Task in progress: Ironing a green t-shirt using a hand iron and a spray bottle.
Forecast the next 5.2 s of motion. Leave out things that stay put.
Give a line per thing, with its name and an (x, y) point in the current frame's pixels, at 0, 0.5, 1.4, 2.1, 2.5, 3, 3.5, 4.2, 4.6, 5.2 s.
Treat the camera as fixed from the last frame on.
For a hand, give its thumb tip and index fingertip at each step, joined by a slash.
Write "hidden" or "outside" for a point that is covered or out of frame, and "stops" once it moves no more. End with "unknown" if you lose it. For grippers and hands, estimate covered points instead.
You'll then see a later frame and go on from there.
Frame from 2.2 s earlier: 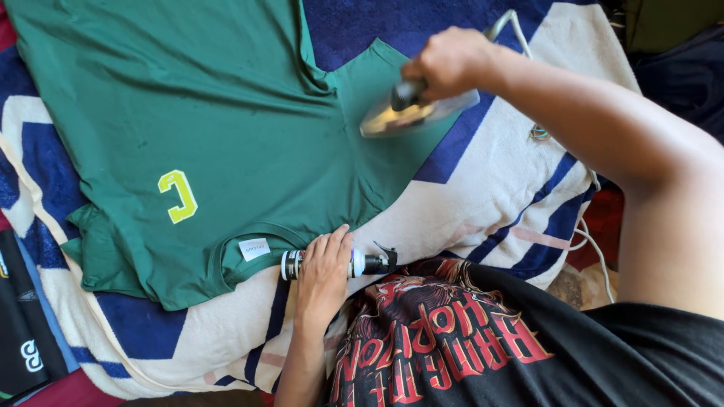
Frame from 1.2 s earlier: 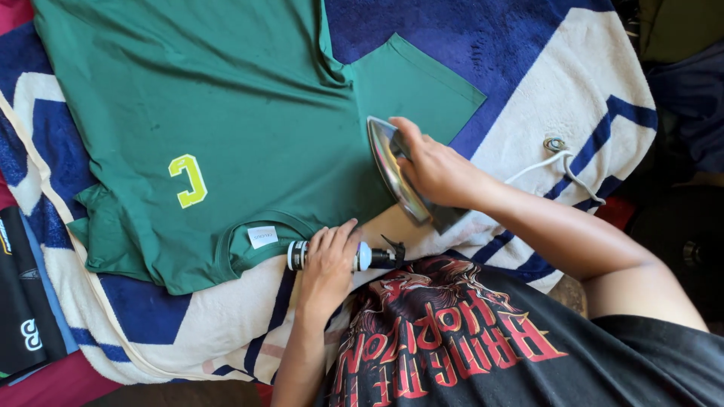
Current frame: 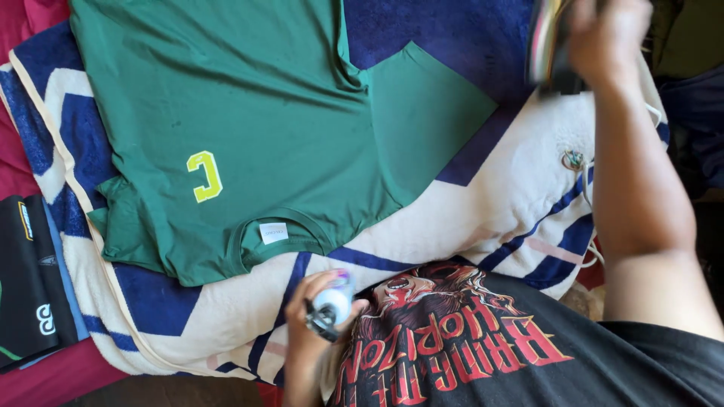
green t-shirt: (232, 102) (232, 102) (232, 102) (223, 107) (217, 111) (157, 136) (265, 107) (248, 108) (255, 102) (261, 104)
grey electric iron: (560, 43) (563, 17) (555, 21) (567, 21) stops
white spray bottle with black nozzle: (330, 305) (400, 295) (407, 291) stops
left hand: (364, 301)/(333, 273) (395, 295)/(406, 262) (270, 276)/(266, 281) (122, 271)/(132, 238) outside outside outside (345, 70)/(358, 65) (364, 17)/(368, 18) (434, 105)/(410, 65)
right hand: (584, 5)/(591, 1) (560, 44)/(574, 37) (543, 76)/(576, 39) (418, 209)/(403, 174) (428, 166)/(408, 149) (385, 239)/(374, 247) (415, 181)/(409, 183) (413, 183)/(412, 190) (432, 170)/(428, 174) (554, 68)/(593, 47)

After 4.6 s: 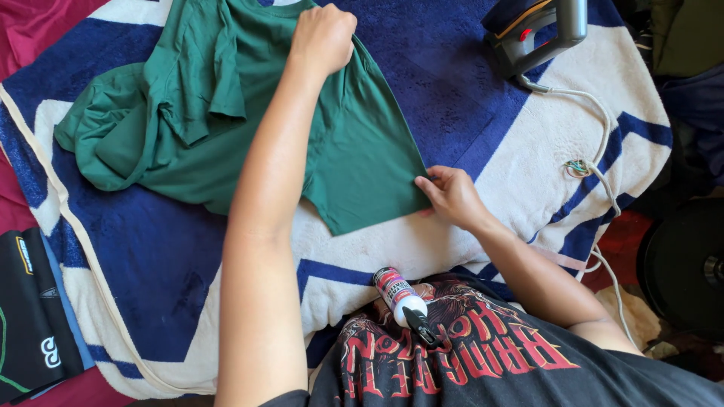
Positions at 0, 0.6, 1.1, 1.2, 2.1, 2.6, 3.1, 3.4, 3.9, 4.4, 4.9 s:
green t-shirt: (238, 124) (244, 126) (237, 117) (237, 122) (234, 129) (232, 133) (218, 137) stops
grey electric iron: (535, 29) (535, 29) (461, 18) (405, 83) (429, 112) (425, 103) (381, 119) (355, 138) (348, 157) (355, 152) (375, 116)
left hand: (340, 35)/(344, 35) (414, 115)/(388, 78) (315, 188)/(324, 198) (291, 184)/(307, 192) (318, 154)/(316, 161) (287, 174)/(288, 195) (266, 185)/(265, 183) (264, 192)/(259, 185) (328, 219)/(332, 226) stops
right hand: (416, 179)/(413, 184) (527, 73)/(563, 52) (455, 43)/(482, 9) (410, 88)/(444, 57) (406, 98)/(442, 87) (409, 105)/(443, 79) (365, 135)/(380, 97) (348, 153)/(360, 115) (335, 173)/(348, 139) (339, 168)/(354, 136) (364, 130)/(379, 94)

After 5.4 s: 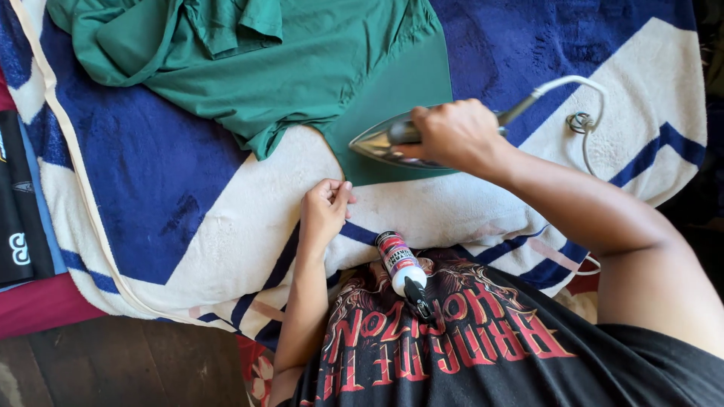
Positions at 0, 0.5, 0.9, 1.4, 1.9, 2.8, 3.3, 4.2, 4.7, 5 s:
green t-shirt: (264, 60) (264, 60) (264, 60) (264, 60) (264, 60) (264, 60) (264, 60) (264, 60) (264, 60) (282, 58)
grey electric iron: (413, 141) (398, 163) (383, 163) (384, 177) (421, 148) (424, 65) (401, 77) (539, 171) outside outside
left hand: (350, 183)/(350, 190) (348, 182)/(348, 191) (342, 187)/(346, 192) (328, 187)/(331, 192) (344, 173)/(335, 169) (349, 172)/(334, 171) (346, 172)/(331, 170) (406, 141)/(403, 113) (394, 64)/(380, 36) outside
right hand: (395, 162)/(421, 130) (383, 172)/(417, 149) (370, 164)/(398, 156) (375, 179)/(397, 175) (424, 133)/(449, 132) (411, 84)/(427, 43) (391, 99)/(403, 58) (488, 182)/(504, 149) outside outside

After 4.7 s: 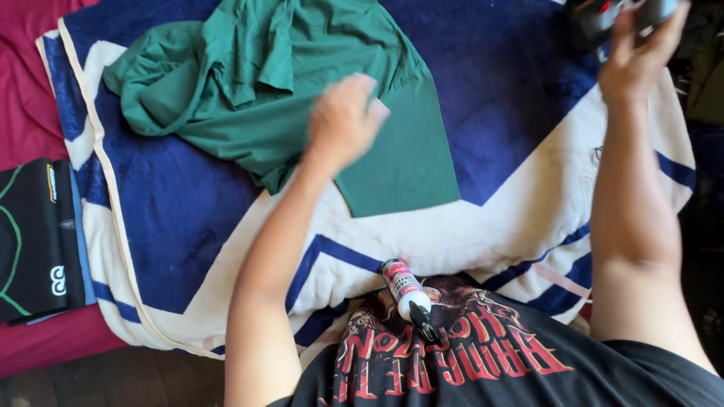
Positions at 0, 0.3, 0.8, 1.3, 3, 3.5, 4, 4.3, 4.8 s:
green t-shirt: (277, 104) (286, 107) (295, 109) (293, 111) (289, 9) (290, 67) (291, 128) (311, 175) (301, 179)
grey electric iron: (617, 20) (615, 10) (620, 11) (604, 60) stops
left hand: (383, 108)/(370, 84) (282, 56)/(266, 51) (336, 186)/(328, 174) (361, 53)/(374, 47) unknown
right hand: (629, 25)/outside (612, 34)/(633, 19) (615, 37)/(650, 15) (547, 96)/(558, 96) outside unknown

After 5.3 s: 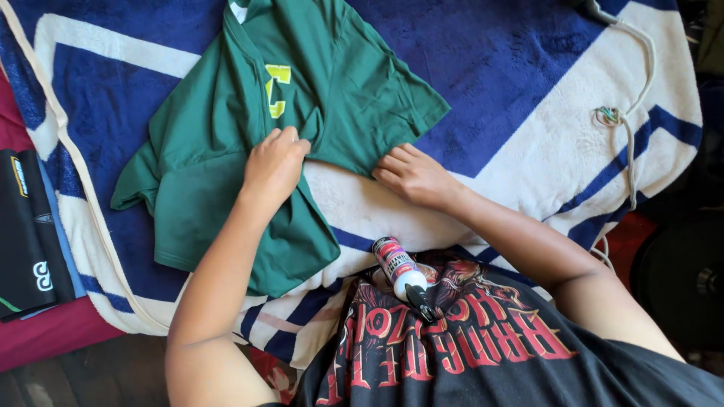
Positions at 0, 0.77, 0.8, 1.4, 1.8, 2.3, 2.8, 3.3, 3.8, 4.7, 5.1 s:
white spray bottle with black nozzle: (403, 274) (403, 274) (403, 274) (403, 274) (403, 274) (403, 274) (387, 267) (482, 200) (458, 204) (438, 220) (436, 164)
left hand: (299, 154)/(307, 152) (346, 167)/(344, 162) (348, 169)/(347, 163) (392, 67)/(382, 28) (411, 85)/(391, 48) (451, 112)/(434, 63) (453, 169)/(464, 119) (449, 164)/(445, 114) (342, 182)/(333, 172) (321, 188)/(314, 180) (322, 189)/(314, 180)
right hand: (390, 185)/(380, 173) (452, 90)/(464, 92) (452, 92)/(465, 94) (456, 96)/(467, 99) (456, 100)/(464, 98) (485, 115)/(485, 113) (398, 276)/(385, 234) (459, 203)/(484, 155) (436, 204)/(449, 154) (420, 228)/(415, 185) (410, 171)/(417, 130)

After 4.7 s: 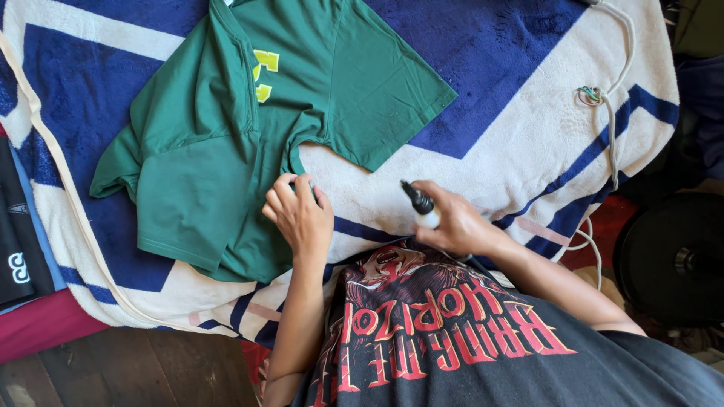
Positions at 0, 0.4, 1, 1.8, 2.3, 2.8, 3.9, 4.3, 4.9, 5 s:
grey electric iron: hidden hidden hidden hidden hidden outside (371, 81) (363, 69) (372, 67) (388, 85)
white spray bottle with black nozzle: (431, 217) (429, 161) (458, 195) (397, 260) (392, 251) stops
left hand: (315, 187)/(307, 179) (316, 188)/(307, 179) (316, 186)/(308, 179) (318, 187)/(309, 177) (322, 188)/(312, 177) (325, 184)/(314, 175) (331, 186)/(320, 176) stops
right hand: (416, 228)/(412, 185) (406, 170)/(414, 128) (434, 205)/(436, 167) (392, 279)/(367, 242) (588, 1)/outside outside (394, 57)/(371, 4) (387, 44)/outside (395, 42)/outside (406, 60)/(389, 4)

